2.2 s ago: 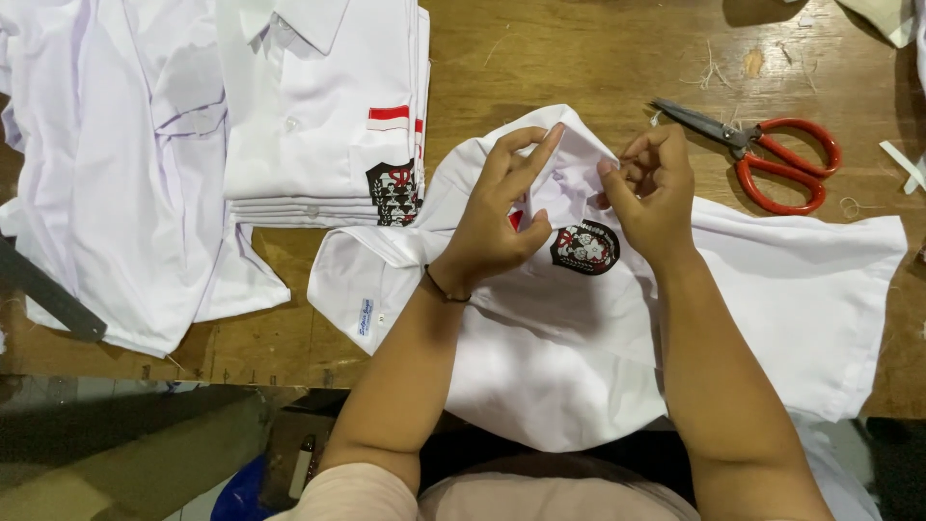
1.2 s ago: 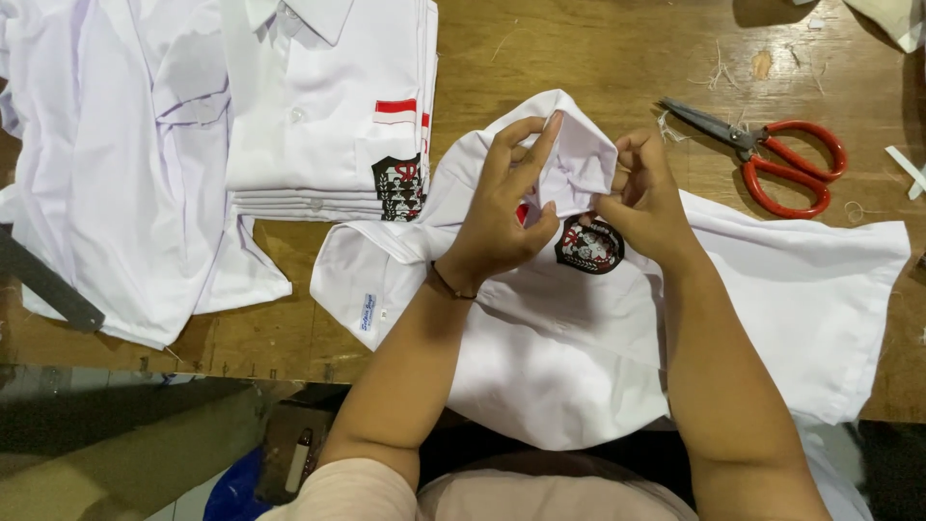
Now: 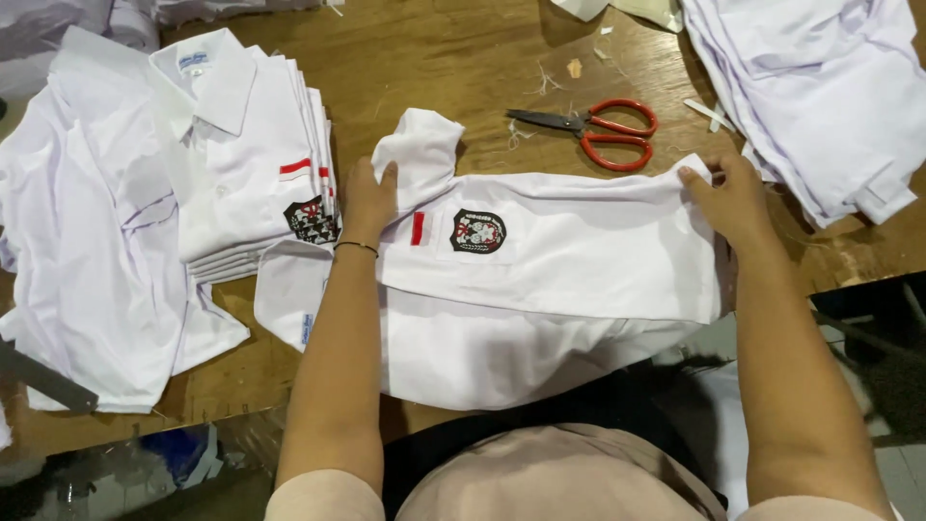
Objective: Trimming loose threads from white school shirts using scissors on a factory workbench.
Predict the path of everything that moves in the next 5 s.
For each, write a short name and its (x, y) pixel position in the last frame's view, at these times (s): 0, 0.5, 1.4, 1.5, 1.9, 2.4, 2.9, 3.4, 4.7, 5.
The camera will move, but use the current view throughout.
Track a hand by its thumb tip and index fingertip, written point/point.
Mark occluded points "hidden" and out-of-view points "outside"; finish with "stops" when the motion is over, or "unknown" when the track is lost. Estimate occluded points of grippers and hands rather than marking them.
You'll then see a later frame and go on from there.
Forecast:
white school shirt with badge: (521, 275) (529, 269) (551, 278) (550, 281) (539, 287) (523, 294) (519, 310) (520, 308) (540, 302) (551, 284)
left hand: (390, 162)/(380, 174) (372, 141)/(363, 154) (355, 367)/(305, 352) (371, 374)/(315, 359) (415, 413)/(396, 373) (411, 426)/(400, 384) (411, 395)/(357, 345) (470, 410)/(430, 403) (318, 347)/(299, 363) (326, 302)/(308, 317)
right hand: (684, 171)/(694, 170) (743, 128)/(762, 142) (587, 411)/(583, 400) (554, 417)/(552, 403) (464, 438)/(493, 381) (537, 407)/(524, 393) (561, 443)/(559, 436) (590, 430)/(603, 428) (781, 336)/(782, 345) (827, 260)/(830, 250)

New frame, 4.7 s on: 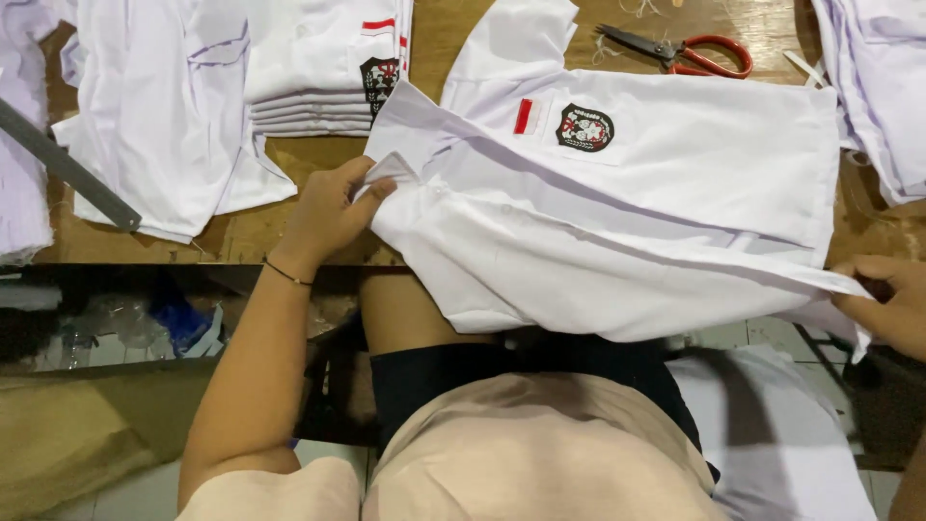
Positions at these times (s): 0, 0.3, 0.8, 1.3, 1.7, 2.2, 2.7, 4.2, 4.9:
white school shirt with badge: (600, 210) (612, 199) (614, 185) (614, 187) (621, 156) (607, 167) stops
red-handled scissors: (674, 54) (674, 54) (674, 54) (674, 54) (674, 54) (674, 54) (678, 43) (670, 23) outside
left hand: (390, 182)/(365, 197) (402, 145)/(379, 160) (434, 149)/(409, 149) (427, 140)/(404, 144) (425, 125)/(403, 134) (486, 161)/(493, 148) (675, 66)/(656, 33) (675, 29)/(682, 3) (452, 164)/(453, 142)
right hand: (832, 291)/(832, 299) (900, 228)/(906, 219) (845, 201)/(855, 211) (835, 173)/(846, 185) (857, 104)/(875, 123) (805, 81)/(812, 95) (732, 33)/(723, 35) (687, 41)/(697, 7) outside

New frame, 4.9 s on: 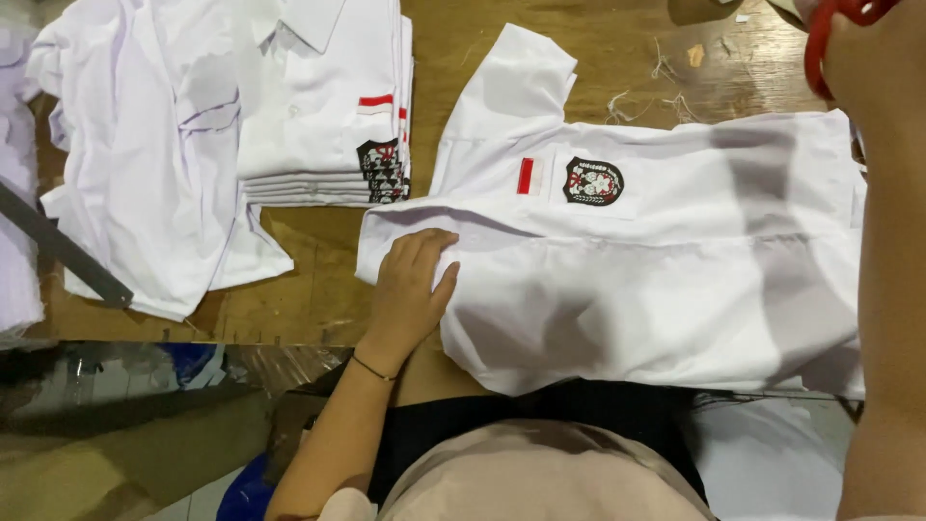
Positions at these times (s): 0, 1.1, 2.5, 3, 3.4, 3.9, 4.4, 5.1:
red-handled scissors: (828, 36) (620, 326) (558, 296) (561, 290) (574, 296) (605, 310) (596, 311) (573, 288)
left hand: (454, 265)/(455, 239) (475, 251)/(473, 250) (454, 239)/(456, 244) (465, 246)/(465, 248) (446, 237)/(450, 236) (454, 253)/(479, 241) (474, 256)/(473, 259) (456, 241)/(459, 246)
right hand: (833, 17)/(846, 20) (600, 345)/(604, 344) (551, 333)/(583, 298) (565, 327)/(586, 297) (565, 326)/(606, 308) (583, 343)/(625, 326) (576, 343)/(620, 329) (551, 324)/(599, 294)

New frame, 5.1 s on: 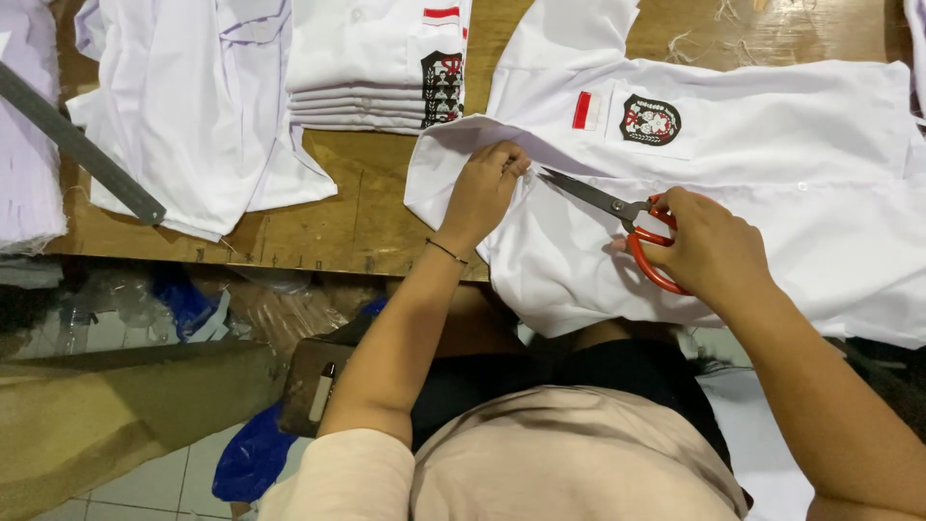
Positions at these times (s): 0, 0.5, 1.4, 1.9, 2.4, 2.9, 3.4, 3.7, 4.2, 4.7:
white school shirt with badge: (658, 185) (652, 180) (652, 181) (639, 187) (634, 185) (630, 186) (638, 189) (667, 186) (708, 189) (693, 192)
red-handled scissors: (634, 216) (631, 199) (653, 212) (641, 234) (629, 233) (625, 234) (704, 226) (727, 251) (733, 266) (728, 272)
left hand: (520, 160)/(521, 167) (517, 158)/(518, 167) (515, 184)/(520, 198) (513, 218)/(508, 238) (506, 220)/(508, 244) (502, 218)/(505, 241) (510, 223)/(519, 231) (542, 225)/(563, 214) (573, 219)/(625, 203) (576, 208)/(579, 220)
right hand: (617, 244)/(663, 219) (631, 229)/(659, 210) (655, 244)/(677, 211) (665, 251)/(667, 222) (649, 248)/(655, 223) (638, 252)/(670, 228) (691, 262)/(712, 228) (712, 279)/(727, 256) (726, 296)/(737, 268) (717, 301)/(728, 274)

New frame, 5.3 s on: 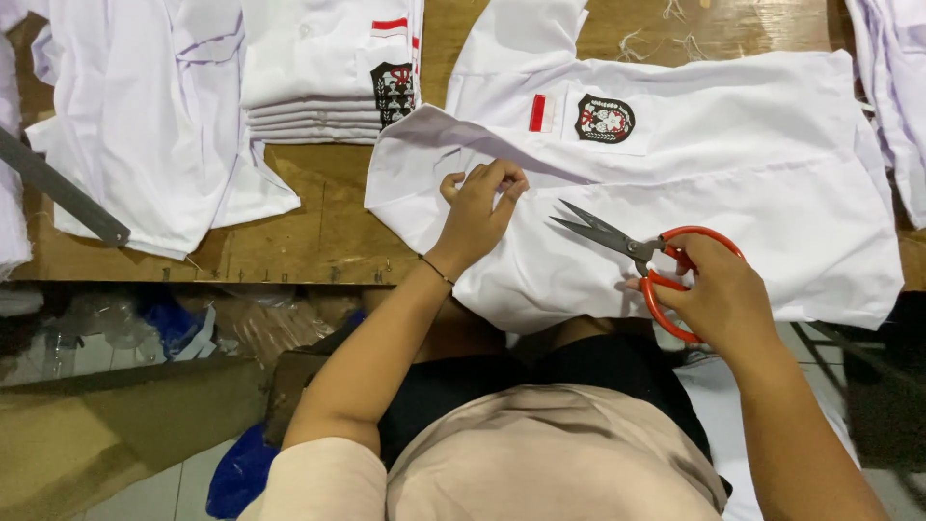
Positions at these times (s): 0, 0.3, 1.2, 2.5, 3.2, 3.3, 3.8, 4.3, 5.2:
white school shirt with badge: (622, 188) (613, 188) (601, 188) (620, 187) (646, 188) (645, 187) (646, 189) (636, 190) (631, 193)
red-handled scissors: (644, 255) (623, 239) (614, 231) (693, 257) (684, 258) (680, 258) (714, 211) (691, 213) (690, 295)
left hand: (519, 184)/(523, 192) (507, 178)/(514, 185) (499, 174)/(505, 180) (557, 206)/(572, 189) (589, 179)/(582, 183) (588, 177)/(580, 182) (609, 205)/(604, 203) (596, 258)/(595, 257) (586, 250)/(590, 257)
right hand: (643, 286)/(662, 253) (615, 266)/(639, 242) (608, 261)/(639, 229) (670, 283)/(704, 267) (681, 289)/(701, 255) (682, 290)/(698, 257) (686, 235)/(698, 231) (682, 222)/(667, 229) (702, 322)/(717, 288)

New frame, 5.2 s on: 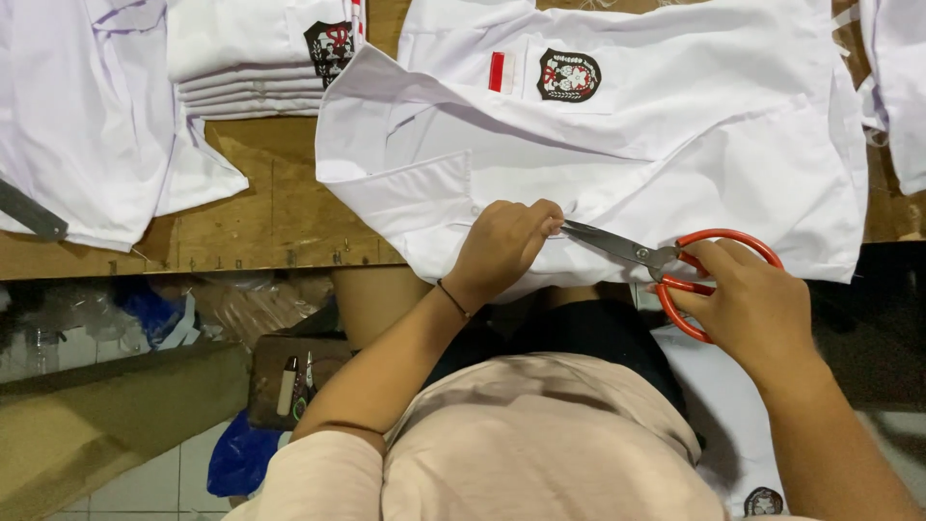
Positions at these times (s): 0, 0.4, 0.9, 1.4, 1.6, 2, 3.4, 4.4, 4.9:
red-handled scissors: (660, 260) (663, 262) (694, 251) (693, 255) (689, 254) (680, 255) (641, 218) (635, 214) (720, 224)
left hand: (548, 220)/(553, 227) (542, 220)/(549, 232) (539, 202)/(536, 206) (553, 193)/(561, 172) (545, 189)/(576, 167) (546, 184)/(549, 174) (538, 154)/(538, 160) (538, 154)/(539, 163) (532, 175)/(575, 151)
right hand: (671, 288)/(687, 253) (672, 291)/(696, 262) (677, 288)/(715, 254) (674, 289)/(702, 264) (673, 288)/(697, 266) (662, 287)/(689, 264) (631, 241)/(674, 216) (654, 220)/(668, 214) (713, 255)/(732, 240)

